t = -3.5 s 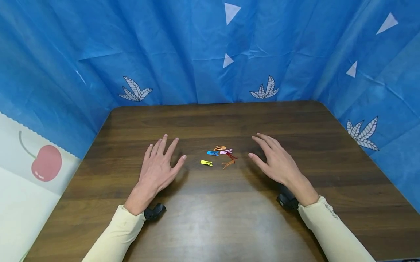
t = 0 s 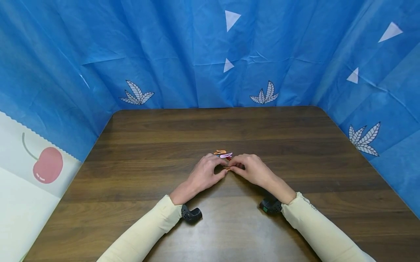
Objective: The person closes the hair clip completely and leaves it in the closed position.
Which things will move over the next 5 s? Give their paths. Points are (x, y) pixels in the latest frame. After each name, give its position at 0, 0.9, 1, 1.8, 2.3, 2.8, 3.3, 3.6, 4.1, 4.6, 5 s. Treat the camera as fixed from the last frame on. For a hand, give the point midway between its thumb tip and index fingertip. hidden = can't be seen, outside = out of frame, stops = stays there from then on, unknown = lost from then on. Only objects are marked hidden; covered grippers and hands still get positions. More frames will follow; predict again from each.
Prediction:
orange hair clip: (228, 169) (225, 172) (225, 172) (221, 180) stops
left hand: (228, 170) (223, 175) (222, 176) (217, 183) stops
right hand: (229, 170) (227, 174) (227, 175) (224, 184) (223, 181) stops

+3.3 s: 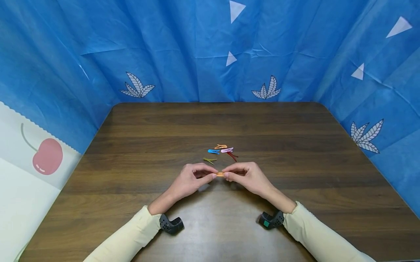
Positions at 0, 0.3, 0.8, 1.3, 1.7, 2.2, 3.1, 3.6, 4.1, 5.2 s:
orange hair clip: (220, 175) (220, 175) (220, 176) (220, 176) (219, 176) (219, 175) (218, 175) (220, 176) (221, 175) (229, 171)
left hand: (216, 176) (217, 177) (216, 178) (217, 178) (216, 177) (216, 176) (215, 177) (216, 177) (217, 178) (226, 176)

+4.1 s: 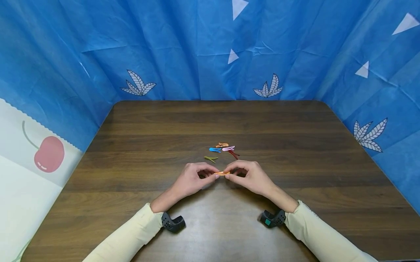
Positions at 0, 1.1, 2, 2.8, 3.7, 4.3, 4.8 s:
orange hair clip: (222, 173) (231, 170) (238, 170) (241, 168) (245, 166) stops
left hand: (218, 176) (228, 174) (233, 174) (237, 172) (242, 171) stops
right hand: (225, 177) (230, 173) (237, 174) (239, 173) (244, 171) (246, 169) (248, 170)

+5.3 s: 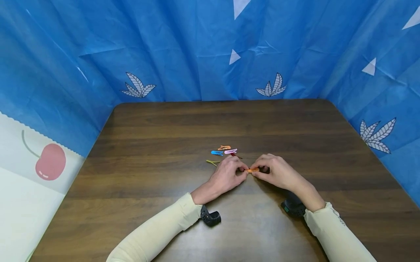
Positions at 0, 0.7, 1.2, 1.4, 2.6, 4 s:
left hand: (247, 173) (247, 173) (247, 173) (245, 171) (217, 160) (208, 164)
right hand: (252, 174) (252, 174) (251, 175) (251, 172) (236, 161) (223, 168)

